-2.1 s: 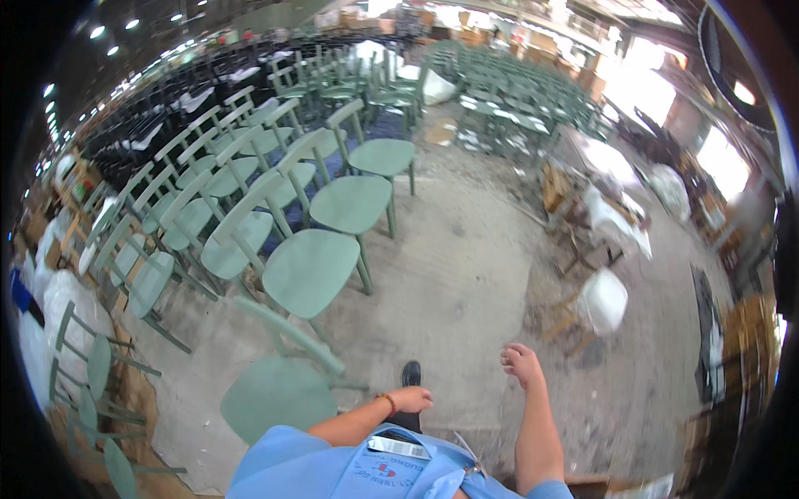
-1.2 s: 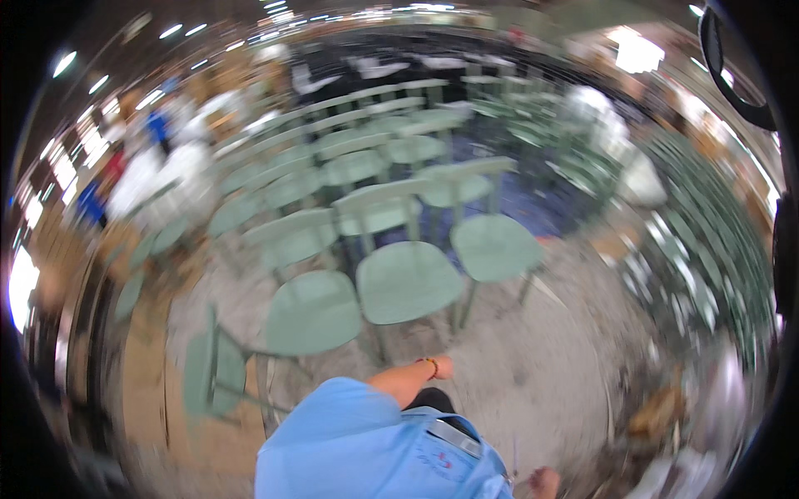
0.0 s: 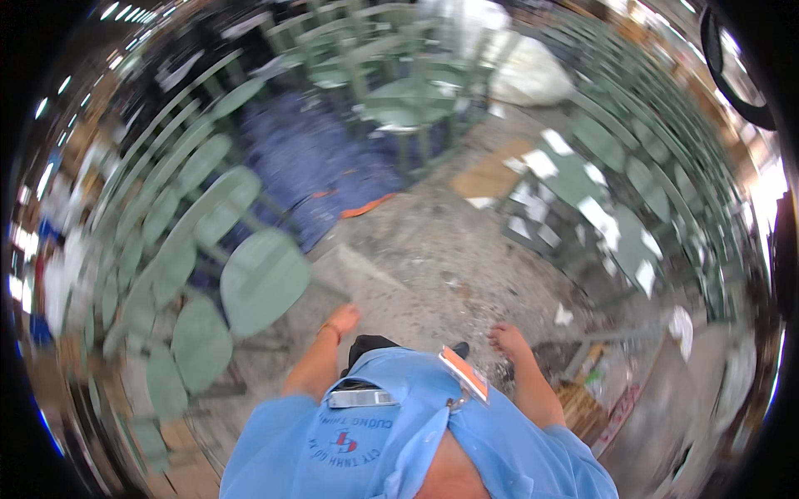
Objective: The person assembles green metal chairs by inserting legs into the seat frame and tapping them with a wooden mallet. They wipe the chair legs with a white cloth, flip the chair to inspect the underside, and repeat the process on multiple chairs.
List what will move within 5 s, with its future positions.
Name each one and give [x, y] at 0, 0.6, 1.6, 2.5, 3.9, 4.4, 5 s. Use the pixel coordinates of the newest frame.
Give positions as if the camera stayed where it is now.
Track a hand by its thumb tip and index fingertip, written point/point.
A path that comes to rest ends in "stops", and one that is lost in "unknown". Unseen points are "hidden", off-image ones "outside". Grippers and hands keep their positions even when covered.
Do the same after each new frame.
stack of white foam pads: [539, 163] [539, 163] [539, 167] [543, 175] [647, 235] [635, 218] [604, 55]
stack of white foam pads: [594, 213] [594, 213] [593, 217] [599, 204] [639, 276] [633, 251] hidden
left hand: [363, 310]/[363, 311] [457, 232]/[458, 233] [534, 165]/[522, 152] [537, 177]/[530, 169] [644, 230]/[640, 231] [634, 219]/[628, 211] [586, 67]/[576, 63]
right hand: [491, 332]/[489, 333] [541, 370]/[540, 370] [591, 223]/[603, 228] [598, 211]/[600, 218] [636, 279]/[639, 292] [633, 257]/[635, 268] [624, 71]/[637, 76]

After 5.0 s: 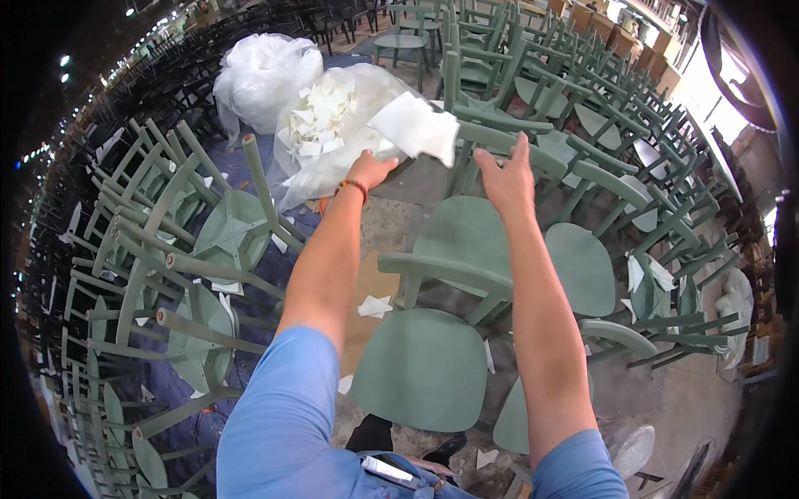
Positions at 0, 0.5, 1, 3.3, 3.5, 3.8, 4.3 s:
green chair: [422, 364] [429, 366] [425, 414] hidden hidden hidden hidden
left hand: [391, 161]/[372, 154] [428, 287]/[418, 274] [408, 335]/[407, 320] unknown
right hand: [478, 159]/[522, 140] [495, 485]/[500, 481] outside unknown

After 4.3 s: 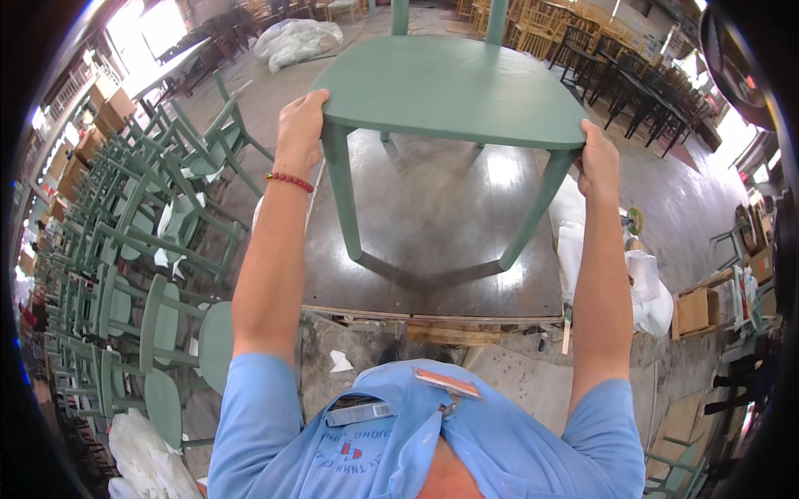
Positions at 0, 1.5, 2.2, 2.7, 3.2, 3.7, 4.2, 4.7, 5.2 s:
green chair: [452, 90] [457, 83] [370, 84] [461, 116] [436, 87] [430, 71] [425, 68] [418, 79] [439, 108]
left hand: [323, 89]/[330, 98] [333, 94]/[330, 103] [288, 89]/[292, 94] [331, 89]/[333, 92] [331, 69]/[332, 74] [341, 61]/[341, 66] [342, 62]/[344, 67] [286, 94]/[293, 94] [304, 99]/[311, 105]
right hand: [586, 119]/[575, 126] [578, 124]/[566, 129] [534, 355]/[532, 352] [528, 263]/[540, 254] [500, 189]/[505, 187] [496, 168]/[500, 167] [491, 162]/[495, 161] [495, 212]/[500, 207] [522, 316]/[540, 310]

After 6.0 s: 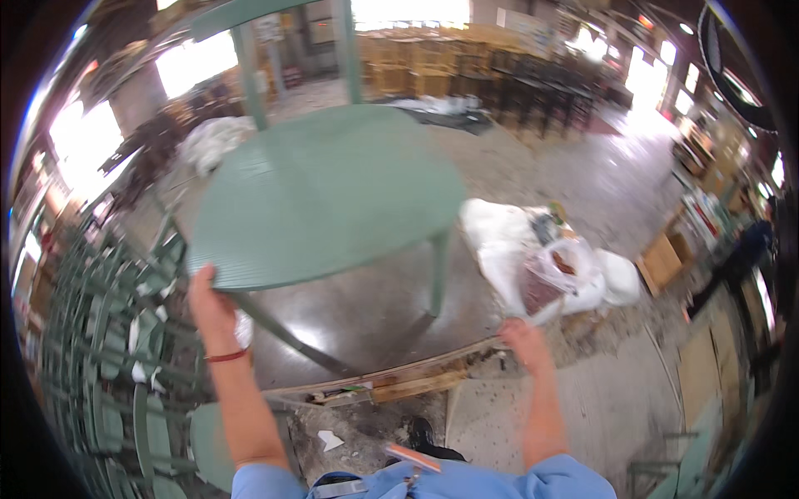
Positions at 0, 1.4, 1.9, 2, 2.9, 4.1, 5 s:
green chair: [327, 196] [695, 393] [687, 266] [663, 251] [658, 244] [652, 243] [664, 250]
small paintbrush: [520, 342] [520, 342] [520, 342] [520, 342] [520, 342] [632, 290] [712, 266]
left hand: [204, 269]/[207, 262] [685, 59]/[669, 60] [731, 168]/[727, 166] [719, 179]/[715, 180] [629, 280]/[625, 272] [639, 306]/[634, 304] [649, 255]/[644, 252]
right hand: [502, 334]/[498, 331] [708, 441]/[699, 421] [664, 385]/[655, 383] [658, 383]/[651, 385] [656, 362]/[651, 365] [645, 297]/[637, 289] [701, 283]/[701, 281]

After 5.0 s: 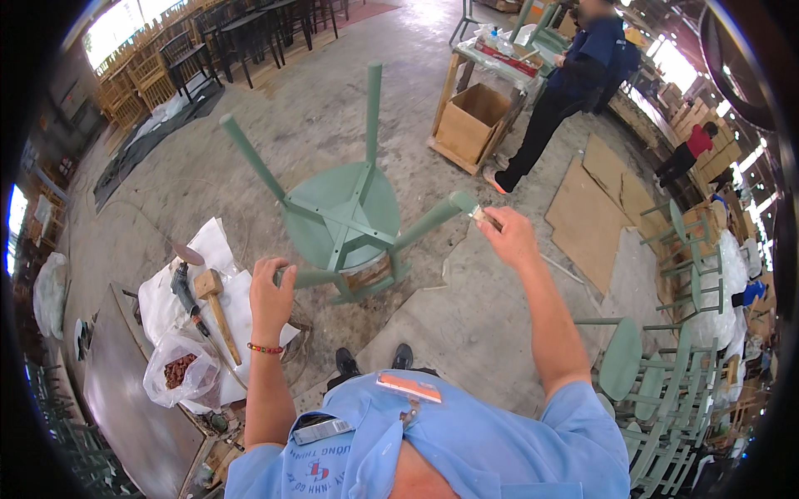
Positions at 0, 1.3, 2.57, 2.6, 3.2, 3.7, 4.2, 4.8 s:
green chair: [341, 221] [333, 213] [298, 211] [296, 211] [317, 182] [319, 177] [303, 184] [293, 195]
small paintbrush: [478, 215] [479, 204] [481, 205] [478, 194] [375, 58] [388, 56] [319, 59] [231, 120]
left hand: [291, 269]/[285, 264] [295, 274]/[288, 271] [308, 295]/[301, 281] [307, 294]/[301, 281] [293, 288]/[296, 293] [295, 287]/[296, 292] [300, 285]/[303, 287] [303, 283]/[305, 284]
right hand: [482, 224]/[488, 212] [487, 220]/[492, 209] [505, 227]/[517, 220] [505, 215]/[517, 209] [389, 73]/[395, 72] [397, 71]/[402, 68] [334, 71]/[338, 66] [241, 118]/[244, 116]

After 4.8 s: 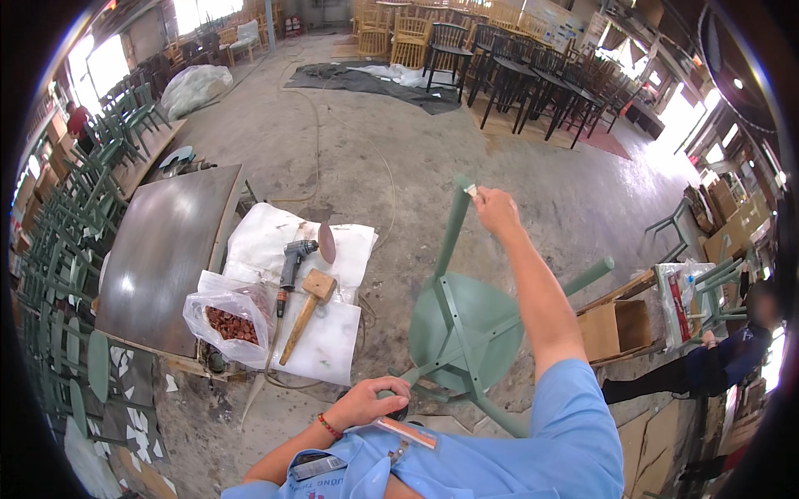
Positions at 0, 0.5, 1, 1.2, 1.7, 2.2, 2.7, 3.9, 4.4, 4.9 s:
green chair: [466, 333] [468, 337] [465, 340] [463, 339] [450, 335] [445, 336] [446, 338] [429, 338] stops
small paintbrush: [471, 190] [478, 186] [476, 197] [506, 206] [427, 419] [411, 410] [408, 413] [247, 386] [233, 371] [227, 376]
plastic bag of brown glides: [230, 322] [230, 322] [230, 322] [230, 322] [230, 322] [230, 322] [230, 322] [230, 322] [280, 314] [282, 317]
left hand: [404, 403]/[403, 402] [404, 400]/[404, 400] [404, 405]/[402, 396] [404, 416]/[402, 390] [410, 411]/[418, 390] [410, 411]/[419, 389] [412, 408]/[418, 387] [250, 395]/[257, 396] [234, 379]/[236, 383] [226, 376]/[227, 384]
right hand: [479, 195]/[482, 194] [486, 189]/[486, 192] [481, 203]/[485, 202] [504, 214]/[508, 211] [424, 434]/[439, 418] [408, 428]/[425, 415] [404, 431]/[420, 417] [280, 398]/[276, 378] [315, 337]/[321, 333] [318, 328]/[321, 331]

